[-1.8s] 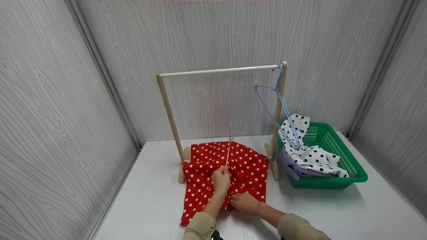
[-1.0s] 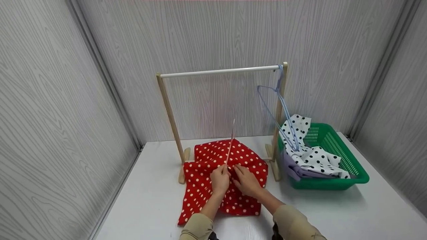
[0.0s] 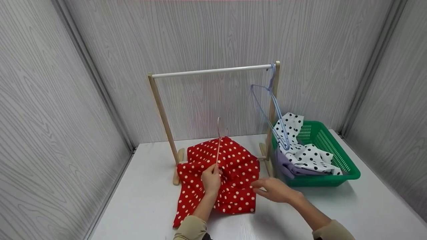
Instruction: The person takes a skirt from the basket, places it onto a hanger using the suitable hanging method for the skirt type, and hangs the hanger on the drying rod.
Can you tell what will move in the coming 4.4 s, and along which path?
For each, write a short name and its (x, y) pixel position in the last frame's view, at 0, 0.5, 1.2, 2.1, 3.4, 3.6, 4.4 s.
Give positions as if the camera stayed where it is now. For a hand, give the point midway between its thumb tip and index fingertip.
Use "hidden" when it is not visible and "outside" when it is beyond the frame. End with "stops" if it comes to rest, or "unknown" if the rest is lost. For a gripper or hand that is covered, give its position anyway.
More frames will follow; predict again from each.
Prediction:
red polka-dot skirt: (220, 173) (220, 173) (218, 163) (202, 138) (194, 144) (193, 144) (188, 145)
pink clip hanger: (219, 146) (215, 142) (208, 133) (189, 103) (177, 108) (177, 109) (172, 108)
left hand: (216, 163) (212, 160) (207, 150) (190, 121) (178, 125) (180, 130) (172, 127)
right hand: (249, 185) (311, 167) (325, 172) (326, 175) (326, 174) (325, 173) (323, 172)

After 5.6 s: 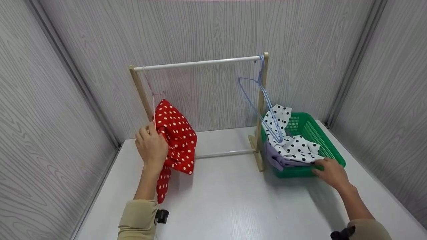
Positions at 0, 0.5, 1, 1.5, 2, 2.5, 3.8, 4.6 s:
left hand: (156, 125) (222, 151) (268, 163) (286, 154) (286, 154) (283, 156) (284, 138) (277, 153)
right hand: (310, 164) (314, 166) (317, 166) (319, 165) (320, 164) (321, 164) (322, 164) (331, 164)

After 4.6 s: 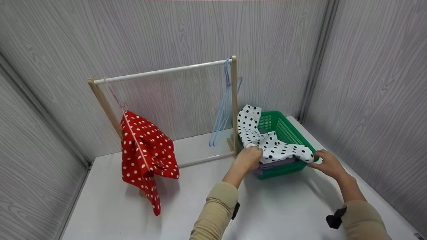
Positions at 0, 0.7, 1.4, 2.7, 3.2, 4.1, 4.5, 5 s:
white skirt with black polka dots: (266, 142) (267, 142) (266, 147) (250, 163) (241, 167) (238, 170) (237, 171) (207, 190)
left hand: (255, 154) (256, 146) (248, 144) (216, 166) (204, 171) (200, 177) (198, 181) (173, 192)
right hand: (306, 158) (305, 154) (302, 158) (303, 158) (302, 159) (295, 159) (292, 161) (292, 160)

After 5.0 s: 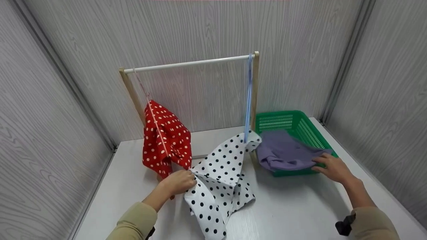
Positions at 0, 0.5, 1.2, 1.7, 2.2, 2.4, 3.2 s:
white skirt with black polka dots: (220, 181) (221, 178) (224, 171) (231, 165) (235, 168) (237, 168) (239, 164)
left hand: (188, 180) (195, 170) (202, 150) (208, 140) (208, 142) (215, 146) (220, 169)
right hand: (309, 162) (307, 158) (307, 154) (249, 157) (249, 150) (250, 146) (256, 136)

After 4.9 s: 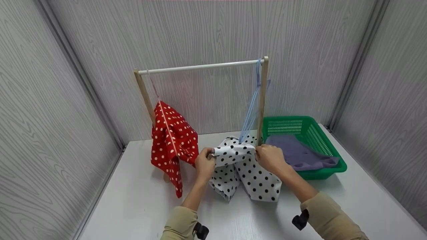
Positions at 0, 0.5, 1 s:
left hand: (212, 151) (222, 148) (211, 156)
right hand: (254, 151) (223, 147) (227, 137)

